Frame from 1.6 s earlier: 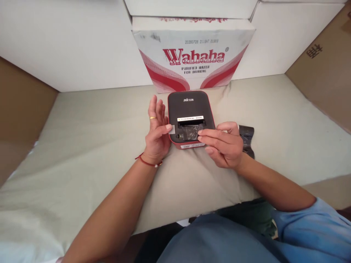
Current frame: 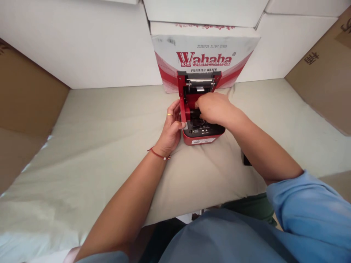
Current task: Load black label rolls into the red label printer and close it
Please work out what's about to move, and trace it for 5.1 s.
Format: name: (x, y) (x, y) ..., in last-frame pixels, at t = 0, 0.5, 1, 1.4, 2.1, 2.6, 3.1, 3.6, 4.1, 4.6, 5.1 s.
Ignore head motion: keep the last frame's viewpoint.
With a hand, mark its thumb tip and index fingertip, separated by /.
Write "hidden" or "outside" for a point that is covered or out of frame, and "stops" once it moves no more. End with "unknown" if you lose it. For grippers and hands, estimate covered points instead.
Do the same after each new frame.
black label roll with white core: (196, 115) (199, 112) (198, 113) (196, 113) (199, 110) (197, 112) (196, 110) (201, 110) (198, 113) (244, 132) (225, 149)
right hand: (196, 110)/(198, 112) (209, 106)/(201, 106) (205, 112)/(200, 108) (204, 107)/(200, 109) (210, 105)/(202, 103) (206, 113)/(200, 109) (204, 111)/(200, 105) (206, 111)/(198, 99) (206, 108)/(198, 108) (248, 127)/(244, 125) (261, 131)/(260, 132)

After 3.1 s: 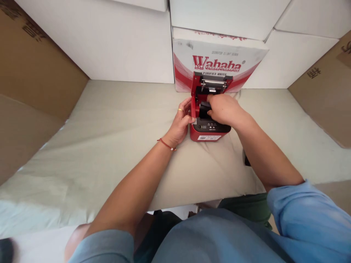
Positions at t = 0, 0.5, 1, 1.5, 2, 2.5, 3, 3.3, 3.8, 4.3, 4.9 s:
black label roll with white core: (205, 109) (209, 109) (209, 111) (250, 129) (231, 144) stops
black label roll with white core: (247, 159) (247, 159) (247, 159) (247, 159) (247, 159) (252, 133) (231, 122) (206, 110) (203, 109) (206, 112) (206, 112)
left hand: (195, 119)/(192, 98) (194, 120)/(192, 98) (194, 119)/(192, 99) (194, 120)/(192, 98) (193, 120)/(191, 99) (193, 119)/(192, 98) (194, 119)/(192, 98) (194, 118)/(193, 99) (194, 118)/(193, 98) (195, 117)/(193, 99) (210, 140)/(219, 129)
right hand: (211, 111)/(207, 105) (213, 111)/(207, 100) (214, 108)/(206, 108) (252, 128)/(248, 126) (263, 134)/(261, 135) (252, 134)/(249, 128) (231, 126)/(224, 120) (203, 109)/(206, 108) (199, 107)/(201, 107) (217, 135)/(206, 127) (234, 113)/(223, 102)

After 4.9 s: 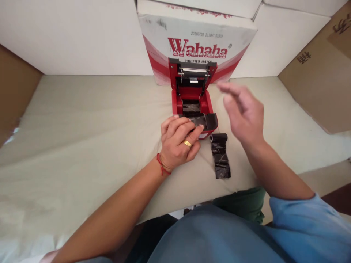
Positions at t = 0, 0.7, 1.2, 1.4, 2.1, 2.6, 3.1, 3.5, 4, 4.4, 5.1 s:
red label printer with black lid: (192, 102) (193, 108) (194, 110) (194, 110) (194, 109) (192, 105) (193, 104) stops
black label roll with white core: (191, 107) (191, 107) (191, 107) (191, 107) (191, 107) (191, 107) (189, 105) (188, 104) (227, 97) (238, 126) (232, 148)
left hand: (197, 139)/(205, 127) (194, 137)/(206, 130) (164, 114)/(179, 110) (165, 114)/(180, 112) (173, 113)/(160, 85) (175, 119)/(168, 93) (175, 117)/(172, 94) stops
right hand: (219, 109)/(207, 96) (214, 108)/(197, 106) (215, 111)/(197, 105) (213, 110)/(196, 106) (208, 138)/(198, 130) (193, 98)/(195, 108) unknown

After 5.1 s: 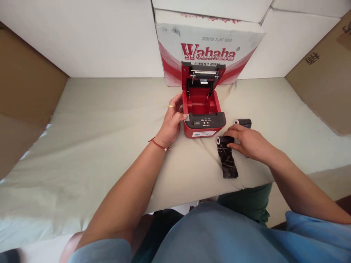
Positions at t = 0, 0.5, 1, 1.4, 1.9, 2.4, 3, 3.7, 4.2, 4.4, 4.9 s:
black label roll with white core: (225, 142) (206, 108) (199, 99) (197, 97) (203, 94) (199, 103) (199, 107) stops
left hand: (186, 117)/(183, 95) (186, 115)/(184, 95) (187, 114)/(184, 95) (187, 115)/(184, 94) (187, 113)/(184, 94) (187, 112)/(185, 94) (188, 112)/(185, 94) (183, 111)/(177, 94) (198, 132)/(207, 124) (200, 132)/(211, 125) (197, 133)/(211, 128)
right hand: (230, 143)/(223, 138) (210, 109)/(204, 104) (204, 102)/(203, 103) (200, 104)/(199, 100) (205, 102)/(202, 96) (204, 102)/(202, 98) (204, 103)/(203, 105) (216, 133)/(206, 127) (228, 120)/(219, 118) (240, 81)/(231, 74) (238, 67)/(210, 82)

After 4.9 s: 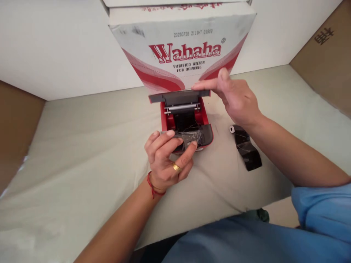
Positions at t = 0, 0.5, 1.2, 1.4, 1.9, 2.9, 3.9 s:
left hand: (183, 150)/(198, 146) (183, 151)/(196, 144) (153, 142)/(171, 125) (149, 136)/(171, 129) (163, 128)/(144, 98) (168, 135)/(147, 100) (165, 135)/(162, 105)
right hand: (217, 68)/(188, 89) (214, 100)/(192, 107) (209, 119)/(190, 121) (209, 118)/(191, 121) (199, 159)/(188, 150) (201, 156)/(190, 149) (172, 116)/(177, 118)

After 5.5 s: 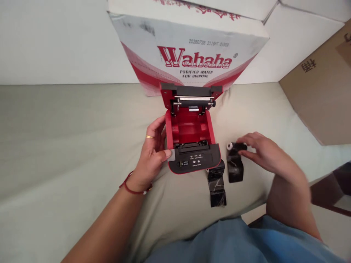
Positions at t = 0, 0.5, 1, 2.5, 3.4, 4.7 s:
black label roll with white core: (236, 149) (200, 133) (190, 130) (187, 132) hidden hidden
left hand: (174, 152)/(167, 117) (174, 154)/(167, 117) (176, 152)/(168, 116) (190, 169)/(203, 166) (187, 177)/(186, 157) (174, 153)/(148, 109)
right hand: (233, 147)/(231, 140) (206, 138)/(197, 129) (196, 125)/(194, 121) (249, 95)/(229, 75) (220, 143)/(207, 139) (209, 172)/(195, 161)

